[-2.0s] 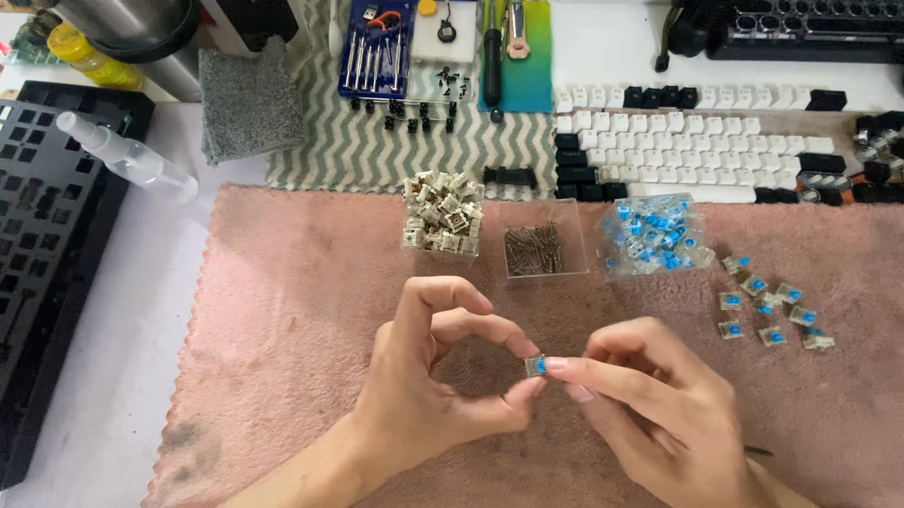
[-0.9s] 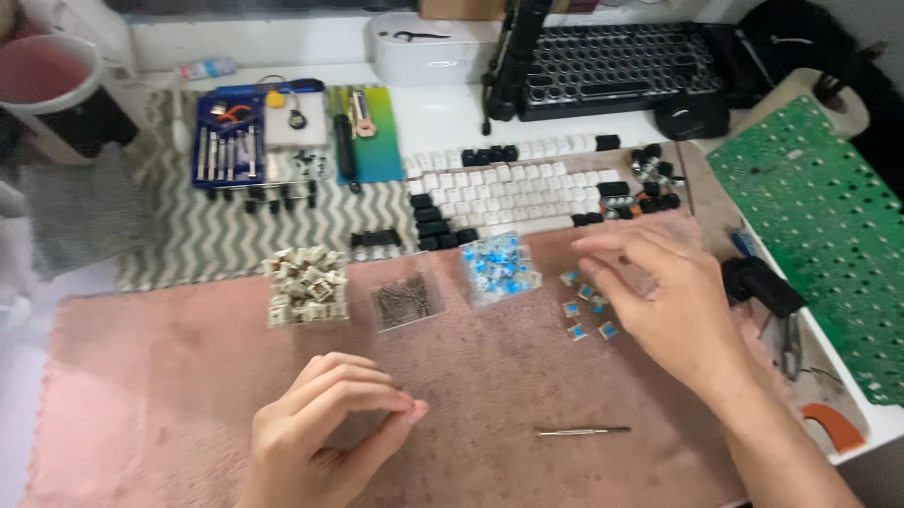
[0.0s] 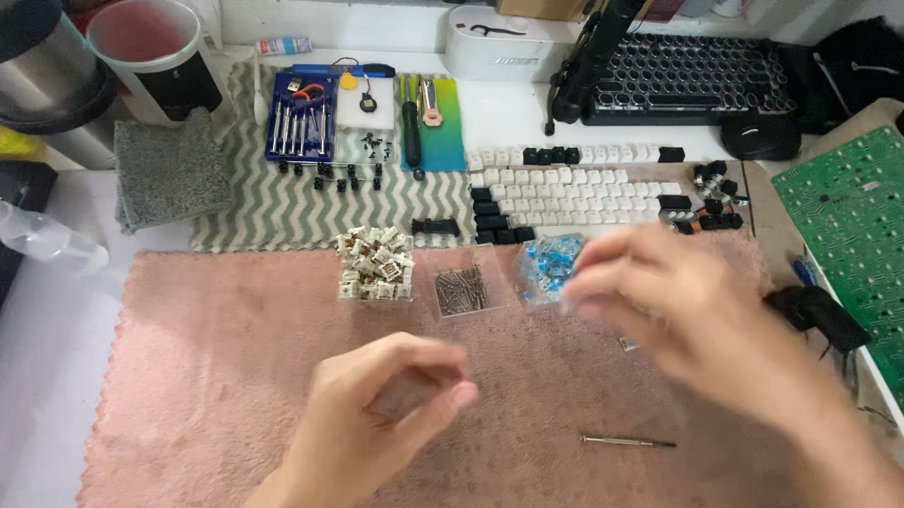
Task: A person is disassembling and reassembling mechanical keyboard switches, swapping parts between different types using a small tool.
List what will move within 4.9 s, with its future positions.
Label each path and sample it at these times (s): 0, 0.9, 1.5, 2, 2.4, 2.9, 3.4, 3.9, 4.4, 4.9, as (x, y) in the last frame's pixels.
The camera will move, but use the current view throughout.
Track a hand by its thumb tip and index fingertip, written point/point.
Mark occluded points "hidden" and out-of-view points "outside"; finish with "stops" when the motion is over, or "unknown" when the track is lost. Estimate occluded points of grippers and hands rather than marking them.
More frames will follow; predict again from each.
clear switch top housing: (568, 301) hidden hidden hidden hidden (440, 481) hidden hidden hidden (485, 328)
blue switch stem: hidden hidden hidden hidden hidden hidden hidden hidden (547, 286) (527, 325)
left hand: (471, 392)/(463, 372) (452, 360)/(483, 346) (447, 355)/(480, 355) (458, 373)/(479, 351) (446, 394)/(460, 370) (428, 481)/(458, 458) (407, 426)/(429, 407) (492, 346)/(498, 309) (478, 350)/(477, 323) (483, 356)/(488, 324)
right hand: (588, 320)/(563, 298) (550, 277)/(540, 258) (567, 269)/(573, 265) (565, 269)/(565, 258) (582, 283)/(570, 263) (540, 279)/(547, 280) (580, 286)/(563, 282) (535, 310)/(564, 294) (548, 296)/(550, 294) (536, 335)/(513, 319)

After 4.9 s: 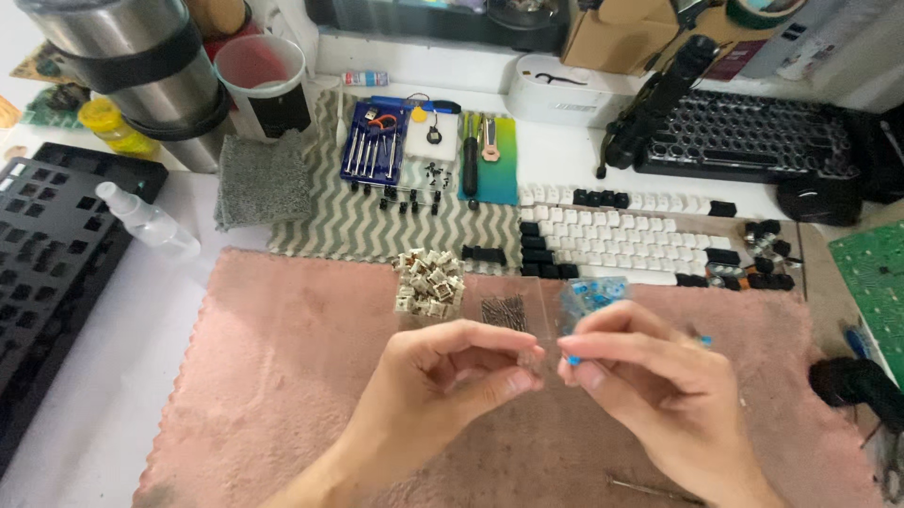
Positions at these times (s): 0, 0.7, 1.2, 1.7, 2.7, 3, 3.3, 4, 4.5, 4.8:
clear switch top housing: (533, 358) (532, 375) (538, 381) (539, 383) (537, 387) (542, 386) (542, 385) (544, 392) (540, 378) (535, 376)
blue switch stem: (572, 361) (539, 385) (542, 386) (544, 388) (540, 387) (543, 385) (545, 385) (549, 389) (549, 383) (542, 384)
left hand: (529, 384)/(536, 355) (533, 389)/(537, 363) (534, 397)/(525, 344) (531, 395)/(526, 339) (532, 405)/(512, 305) (535, 404)/(514, 302) (533, 406)/(510, 302) (530, 400)/(533, 375) (539, 392)/(531, 364) (539, 392)/(532, 371)
right hand: (580, 372)/(559, 353) (544, 397)/(551, 383) (551, 406)/(551, 383) (549, 399)/(554, 380) (551, 397)/(552, 390) (553, 391)/(559, 393) (556, 387)/(556, 392) (561, 401)/(559, 401) (555, 390)/(558, 390) (560, 394)/(557, 382)

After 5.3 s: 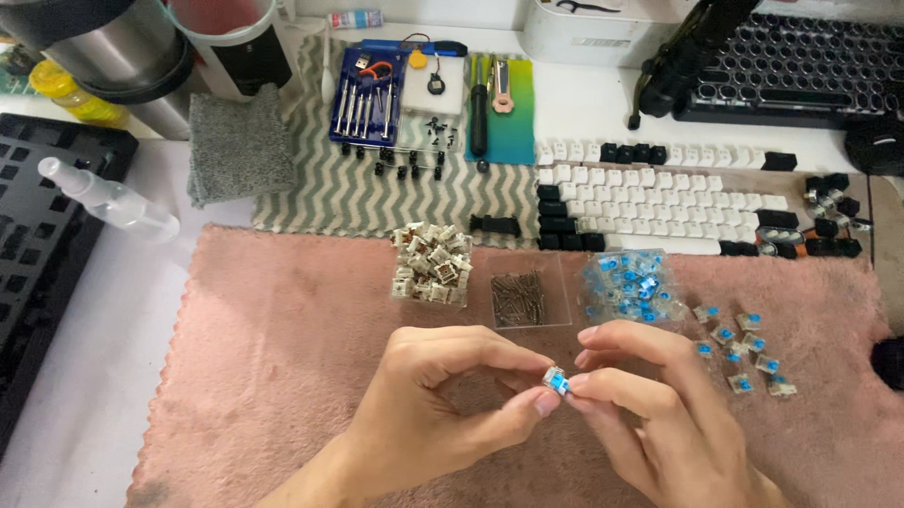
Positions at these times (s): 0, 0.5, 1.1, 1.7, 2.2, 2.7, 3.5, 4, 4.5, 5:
clear switch top housing: (554, 378) (549, 368) (553, 381) (551, 384) (533, 413) (542, 424) (525, 426) stops
blue switch stem: (561, 384) (577, 387) (555, 385) (551, 384) (533, 411) (542, 424) (526, 425) stops
cream switch bottom housing: hidden hidden hidden hidden hidden hidden hidden (370, 243) (351, 233) (333, 224)
left hand: (555, 394)/(552, 374) (540, 385)/(554, 373) (554, 402)/(556, 383) (553, 405)/(554, 383) (539, 446)/(538, 417) (535, 446)/(546, 424) (450, 324)/(440, 330) (373, 260)/(393, 235) (377, 257)/(400, 222) (358, 222)/(359, 214)
right hand: (583, 399)/(581, 380) (596, 395)/(599, 388) (583, 411)/(575, 388) (591, 402)/(566, 386) (581, 421)/(547, 412) (561, 289)/(533, 279) (529, 301)/(537, 306) (528, 284)/(521, 282) (535, 294)/(517, 282) (533, 301)/(518, 285)

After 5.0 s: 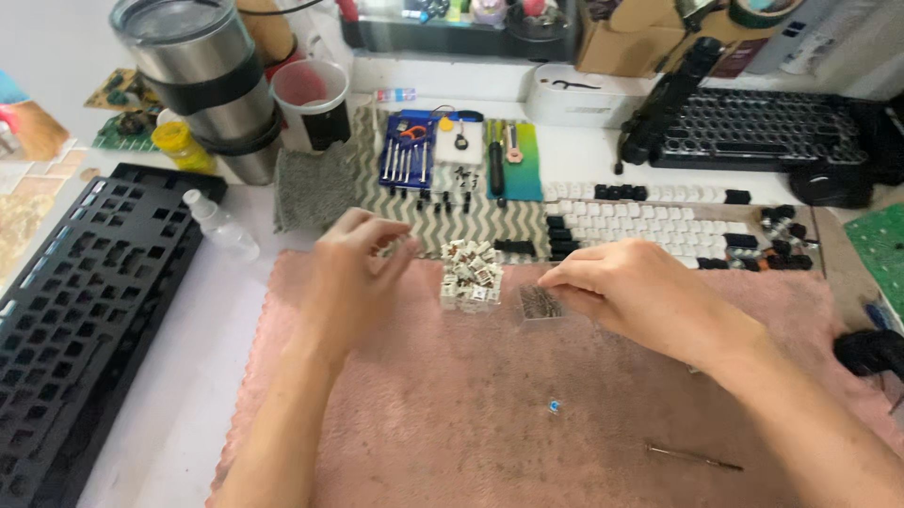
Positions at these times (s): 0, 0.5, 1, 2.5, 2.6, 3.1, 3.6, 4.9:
cream switch bottom housing: (395, 244) (426, 231) (508, 273) (547, 355) (548, 357) (550, 348) hidden (561, 340)
small metal spring: hidden hidden (563, 281) (575, 352) (576, 352) (584, 354) (584, 349) (591, 341)
left hand: (416, 241)/(414, 237) (431, 237)/(431, 221) (511, 292)/(516, 265) (566, 356)/(572, 354) (566, 360)/(573, 355) (566, 352)/(573, 344) (572, 349)/(566, 350) (580, 361)/(573, 332)
right hand: (556, 299)/(542, 288) (571, 299)/(561, 295) (572, 291)/(561, 281) (595, 362)/(585, 352) (598, 359)/(586, 354) (592, 364)/(595, 342) (589, 367)/(597, 352) (603, 343)/(605, 332)

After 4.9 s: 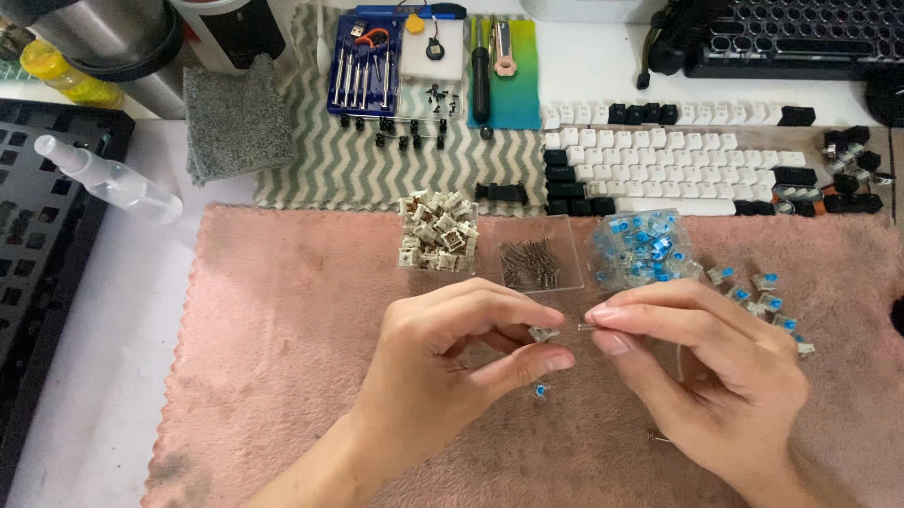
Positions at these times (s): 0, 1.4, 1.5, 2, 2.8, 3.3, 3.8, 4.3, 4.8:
clear switch top housing: (541, 391) (541, 391) (541, 391) (541, 391) (578, 354) (604, 329) (583, 328) (591, 331) (604, 326)
blue switch stem: (541, 389) (541, 389) (541, 389) (541, 389) (577, 351) (603, 324) (581, 327) (590, 328) (603, 327)
cream switch bottom housing: (542, 333) (550, 343) (551, 344) (544, 311) (525, 289) (543, 310) (543, 310) (545, 316) (557, 325)
small metal spring: (585, 327) (564, 341) (563, 341) (547, 311) (527, 289) (546, 310) (547, 311) (557, 319) (570, 327)
left hand: (567, 362)/(559, 323) (561, 381)/(567, 330) (560, 377)/(568, 330) (543, 345)/(562, 291) (523, 321)/(540, 269) (541, 343)/(560, 293) (539, 338)/(556, 295) (542, 349)/(550, 299) (552, 356)/(564, 308)
right hand: (601, 330)/(604, 318) (583, 357)/(580, 341) (577, 353)/(576, 337) (613, 322)/(603, 319) (564, 371)/(541, 365) (593, 349)/(602, 313) (578, 341)/(594, 309) (577, 349)/(599, 316) (588, 343)/(613, 310)

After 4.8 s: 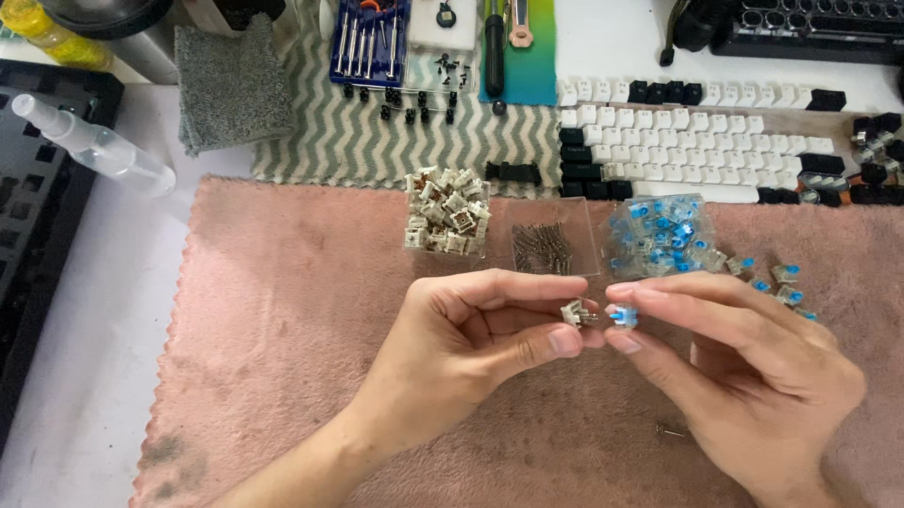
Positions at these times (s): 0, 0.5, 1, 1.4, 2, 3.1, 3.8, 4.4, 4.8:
clear switch top housing: (623, 316) (614, 328) (596, 339) (597, 345) (600, 339) (608, 349) stops
blue switch stem: (621, 316) (611, 328) (600, 342) (603, 345) hidden (615, 352) (617, 347) stops
cream switch bottom housing: (575, 313) (578, 324) (578, 335) (583, 342) (586, 336) (592, 347) stops
left hand: (569, 347)/(583, 295) (569, 346)/(594, 308) (569, 350)/(588, 322) (572, 359)/(567, 336) (570, 351)/(575, 325) (579, 364)/(584, 320) (587, 356)/(590, 329) stops
right hand: (604, 333)/(634, 299) (608, 349)/(628, 321) (585, 360)/(606, 325) (587, 365)/(615, 322) (606, 368)/(614, 338) (616, 368)/(622, 352) (622, 354)/(620, 337) (619, 362)/(611, 347) (604, 363)/(611, 337)

